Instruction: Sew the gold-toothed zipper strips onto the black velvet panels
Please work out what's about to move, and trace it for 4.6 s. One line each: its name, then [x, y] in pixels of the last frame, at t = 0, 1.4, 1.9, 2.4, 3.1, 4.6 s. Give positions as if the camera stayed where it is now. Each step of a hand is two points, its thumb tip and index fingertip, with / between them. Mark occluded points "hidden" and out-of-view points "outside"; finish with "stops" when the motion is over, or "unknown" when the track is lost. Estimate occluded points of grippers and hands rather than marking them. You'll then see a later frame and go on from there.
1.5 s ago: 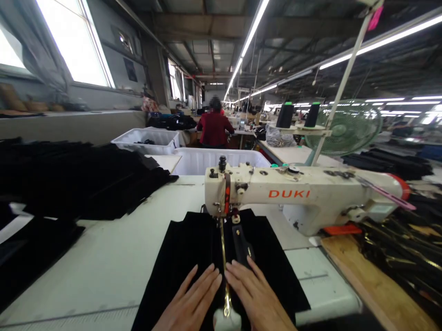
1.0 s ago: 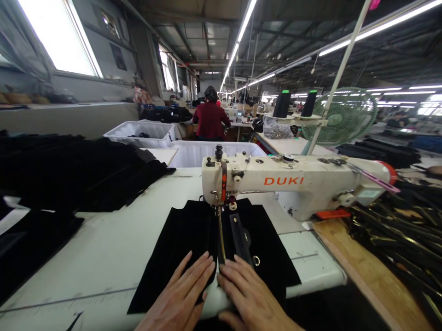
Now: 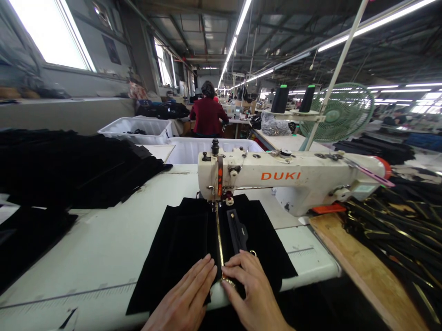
black velvet panel with gold zipper: [217, 248] hidden hidden [211, 215] [207, 209] [208, 204]

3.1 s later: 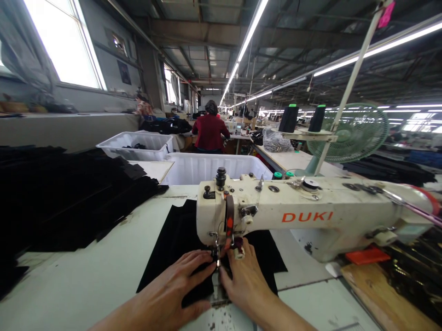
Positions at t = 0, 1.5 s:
left hand: [203, 303]/[218, 266] [197, 283]/[223, 261]
right hand: [225, 265]/[221, 250] [224, 262]/[218, 263]

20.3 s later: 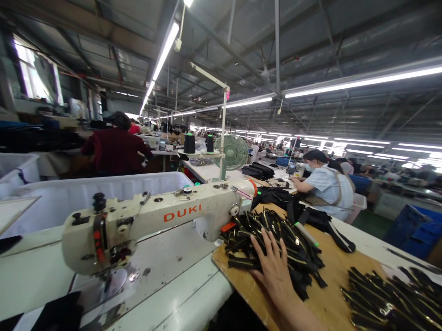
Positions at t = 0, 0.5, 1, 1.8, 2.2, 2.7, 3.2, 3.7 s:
black velvet panel with white ribbon: [45, 317] [45, 317] outside outside [23, 328] [28, 322] [22, 317] [15, 319]
gold-toothed zipper strip: hidden [248, 288] [131, 302] outside [114, 327] [108, 323] stops
right hand: [258, 264]/[253, 238] [238, 270]/[237, 279] [149, 307]/[132, 306] [110, 323]/[99, 319] [113, 322]/[103, 319] [104, 327]/[102, 311] [100, 324]/[100, 307] [102, 319]/[102, 302]

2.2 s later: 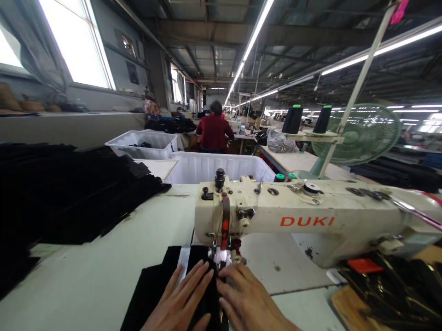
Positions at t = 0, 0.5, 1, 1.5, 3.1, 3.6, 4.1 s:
black velvet panel with white ribbon: [174, 294] [176, 283] [173, 276] [169, 276] [160, 276] [151, 272] outside
gold-toothed zipper strip: [222, 308] [218, 300] [217, 295] [216, 296] hidden hidden outside
left hand: [202, 312]/[215, 277] [197, 300]/[215, 270] [193, 294]/[214, 267] [194, 292]/[215, 266] [202, 273]/[215, 265] [206, 249]/[207, 245] outside
right hand: [221, 300]/[214, 289] [215, 301]/[213, 281] [212, 294]/[211, 275] [213, 289]/[212, 271] unknown

